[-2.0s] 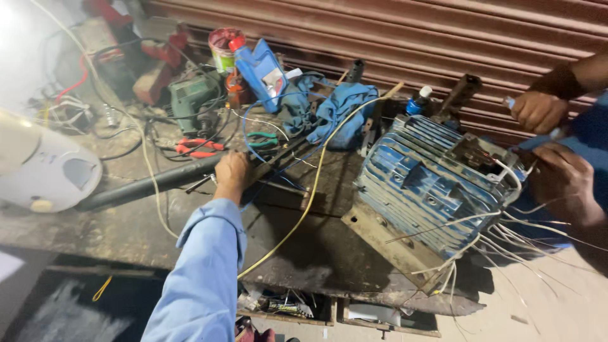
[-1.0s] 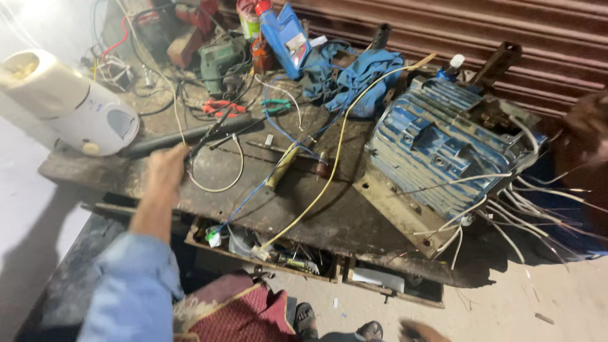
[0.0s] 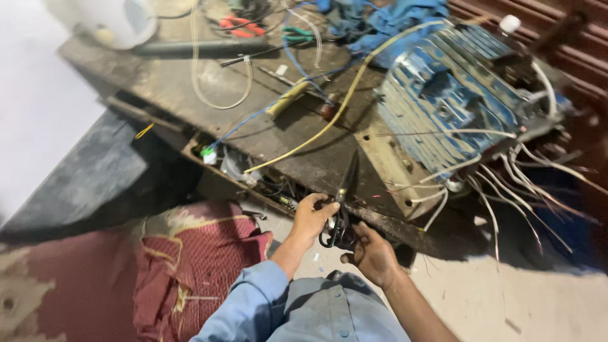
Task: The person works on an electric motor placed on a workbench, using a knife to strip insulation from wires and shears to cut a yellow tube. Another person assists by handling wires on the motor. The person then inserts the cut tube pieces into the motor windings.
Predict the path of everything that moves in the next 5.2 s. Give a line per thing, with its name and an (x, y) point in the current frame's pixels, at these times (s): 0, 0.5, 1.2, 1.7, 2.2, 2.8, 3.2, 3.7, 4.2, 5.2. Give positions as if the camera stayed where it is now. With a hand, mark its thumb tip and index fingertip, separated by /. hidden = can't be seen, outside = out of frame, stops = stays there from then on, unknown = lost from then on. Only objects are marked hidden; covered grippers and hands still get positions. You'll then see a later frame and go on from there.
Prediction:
black metal shears: (340, 203) (327, 222) (313, 214) (319, 203) (322, 209) (344, 211) (326, 202) (353, 213) (347, 199) (350, 208)
long thin yellow tube: (346, 100) (346, 100) (360, 96) (366, 95) (371, 91) (376, 81) (377, 79) (370, 74) (370, 75) (379, 73)
bunch of short yellow tube pieces: hidden hidden hidden hidden hidden (314, 159) (295, 161) (320, 148) (317, 159) (312, 156)
left hand: (337, 207)/(332, 200) (286, 186)/(269, 178) (277, 167)/(281, 168) (302, 179)/(305, 182) (299, 175)/(300, 178) (319, 166)/(315, 162) (310, 174)/(308, 177) (330, 166)/(324, 152) (322, 171)/(312, 162) (316, 169)/(312, 164)
right hand: (362, 223)/(346, 226) (330, 252)/(329, 252) (316, 249)/(321, 246) (317, 229)/(323, 230) (322, 237)/(329, 237) (344, 242)/(349, 245) (322, 228)/(327, 227) (347, 248)/(354, 250) (344, 229)/(349, 232) (346, 238)/(349, 238)

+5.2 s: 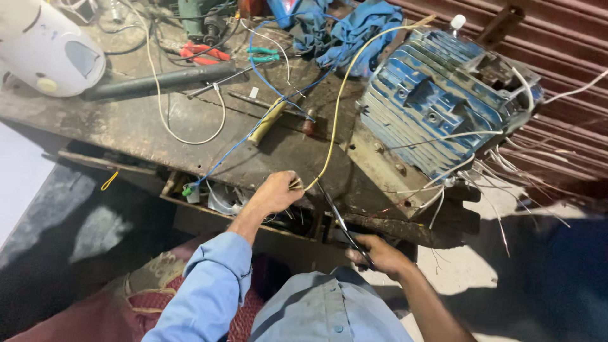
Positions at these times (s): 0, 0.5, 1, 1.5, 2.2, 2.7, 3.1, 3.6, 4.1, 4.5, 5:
black metal shears: (342, 223) (331, 205) (334, 207) (339, 204) (346, 201) (361, 219) (364, 222) (351, 247) (332, 229) (336, 231) (349, 234)
thick cream sleeving tube: hidden hidden (336, 174) (336, 174) (336, 174) (336, 174) (320, 178) (256, 138) (217, 104) (279, 96) (293, 124)
bunch of short yellow tube pieces: (295, 182) (297, 178) (278, 150) (275, 146) (257, 134) (246, 139) stops
left hand: (300, 192)/(295, 188) (299, 179)/(305, 174) (280, 158)/(282, 150) (278, 152)/(278, 148) (245, 141)/(255, 123) (251, 137)/(246, 114) (275, 137)/(262, 125) (183, 125)/(186, 122) (233, 136)/(235, 121) (279, 125)/(292, 105) (276, 146)/(277, 144)
right hand: (346, 254)/(347, 252) (332, 233)/(340, 227) (335, 242)/(351, 234) (325, 216)/(338, 211) (339, 231)/(359, 222) (356, 255)/(377, 249) (357, 257)/(375, 252) (352, 281)/(363, 265) (334, 264)/(344, 255) (341, 267)/(352, 262) (349, 268)/(360, 263)

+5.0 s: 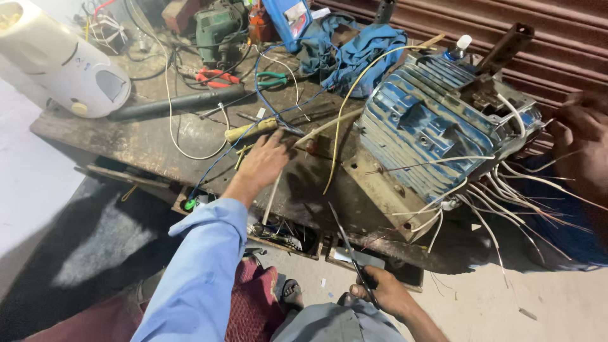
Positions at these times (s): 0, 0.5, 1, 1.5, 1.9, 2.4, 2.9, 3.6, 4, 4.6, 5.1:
black metal shears: (351, 255) (330, 258) (311, 280) (315, 291) (330, 269) (322, 272) (333, 256) (327, 252) (347, 247) (316, 245) (314, 247)
thick cream sleeving tube: (296, 144) (326, 198) (326, 191) (325, 185) (328, 182) (321, 175) (328, 168) (324, 176) (339, 168) (325, 174) (323, 176)
bunch of short cream tube pieces: hidden hidden hidden (257, 247) (260, 240) (264, 232) (289, 206) (259, 212) (307, 197) (279, 208) (272, 208)
left hand: (281, 164)/(283, 162) (231, 210)/(228, 203) (273, 264)/(276, 266) (261, 250)/(264, 246) (291, 233)/(292, 229) (272, 234)/(273, 229) (295, 215)/(285, 211) (268, 211)/(268, 214) (311, 205)/(305, 199) (288, 220)/(283, 216) (284, 221)/(279, 218)
right hand: (349, 291)/(362, 286) (336, 292)/(341, 284) (326, 316)/(332, 298) (329, 328)/(335, 314) (341, 307)/(352, 300) (342, 315)/(348, 302) (344, 293)/(352, 291) (341, 294)/(346, 287) (357, 288)/(361, 285) (323, 283)/(331, 274) (322, 282)/(329, 274)

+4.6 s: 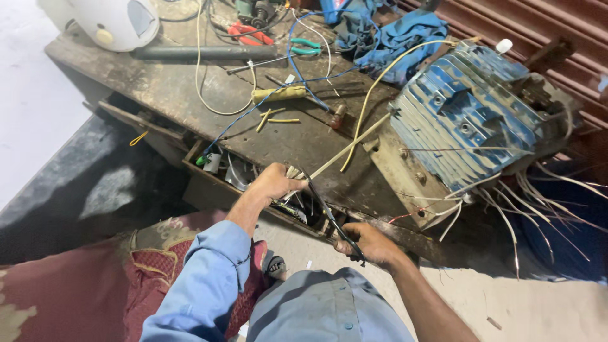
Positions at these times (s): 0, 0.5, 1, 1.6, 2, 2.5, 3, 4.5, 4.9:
black metal shears: (329, 214) (325, 216) (349, 213) (338, 203) (350, 213) (358, 208) (346, 202) (334, 196) (331, 199)
thick cream sleeving tube: (348, 147) (346, 148) (350, 139) (350, 145) (350, 138) (358, 135) (354, 143) (346, 143) (343, 148)
bunch of short cream tube pieces: (295, 174) (289, 172) (302, 153) (304, 161) (296, 151) (319, 149) (303, 155) (296, 153) (298, 156)
left hand: (302, 186)/(297, 182) (299, 187)/(293, 183) (310, 163)/(300, 157) (312, 172)/(309, 173) (306, 158)/(307, 159) (325, 161)/(321, 160) (307, 162)/(309, 161) (306, 163)/(303, 167) (302, 168)/(304, 168)
right hand: (332, 250)/(338, 245) (330, 249)/(335, 244) (352, 251)/(356, 249) (346, 237)/(348, 231) (353, 250)/(356, 248) (358, 236)/(362, 240) (347, 237)/(356, 237) (335, 226)/(338, 230) (332, 229)/(338, 234)

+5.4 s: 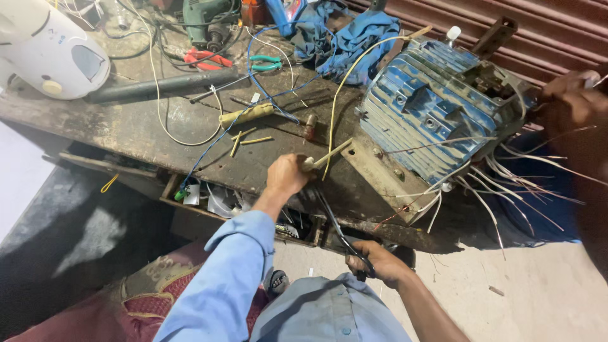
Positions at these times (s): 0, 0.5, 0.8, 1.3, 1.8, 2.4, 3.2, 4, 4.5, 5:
black metal shears: (337, 228) (318, 207) (312, 212) (342, 222) (318, 194) (297, 158) (421, 161) stops
thick cream sleeving tube: (331, 154) (315, 158) (319, 153) (324, 154) (317, 146) (325, 129) (325, 129) (325, 129) (325, 129) hidden
bunch of short cream tube pieces: (307, 164) (279, 170) (267, 172) (301, 164) (271, 161) (289, 180) (353, 236) (458, 233) (472, 154) (475, 106)
single short cream tube piece: hidden hidden hidden hidden hidden hidden (413, 247) (542, 250) (521, 227) (546, 232)
left hand: (311, 176)/(306, 161) (288, 182)/(284, 180) (277, 178)/(274, 179) (305, 169)/(298, 166) (278, 173)/(272, 173) (301, 185)/(301, 185) (370, 227)/(372, 232) (480, 234)/(473, 228) (497, 152)/(491, 146) (492, 110)/(485, 101)
right hand: (345, 261)/(349, 264) (322, 234)/(328, 240) (320, 244)/(328, 244) (349, 249)/(352, 254) (322, 224)/(331, 227) (315, 175)/(316, 162) (431, 267)/(420, 249) (543, 243)/(516, 242) (508, 212)/(489, 210) (554, 222)/(528, 212)

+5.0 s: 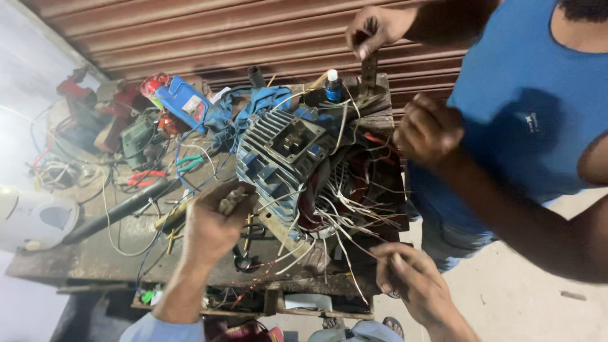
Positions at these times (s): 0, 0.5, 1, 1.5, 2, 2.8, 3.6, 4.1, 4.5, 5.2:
bunch of short cream tube pieces: (233, 200) (234, 216) (249, 201) (233, 204) (239, 211) (244, 228) (334, 135) (343, 126) (255, 167) (212, 256)
single short cream tube piece: (394, 271) (456, 200) (435, 181) (422, 183) (407, 165) (378, 121) (399, 128) (398, 129) (385, 126) (401, 139)
left hand: (251, 197)/(250, 189) (256, 214)/(243, 202) (274, 204)/(263, 190) (258, 206)/(250, 195) (263, 207)/(256, 193) (268, 224)/(256, 215) (346, 149)/(338, 132) (356, 138)/(337, 126) (282, 170)/(267, 158) (236, 252)/(229, 246)
right hand: (396, 258)/(375, 254) (432, 189)/(417, 192) (411, 174)/(403, 173) (400, 175)/(393, 176) (385, 163)/(379, 164) (353, 127)/(354, 130) (377, 130)/(375, 134) (281, 277)/(282, 278) (298, 220)/(274, 263) (266, 256)/(258, 242)

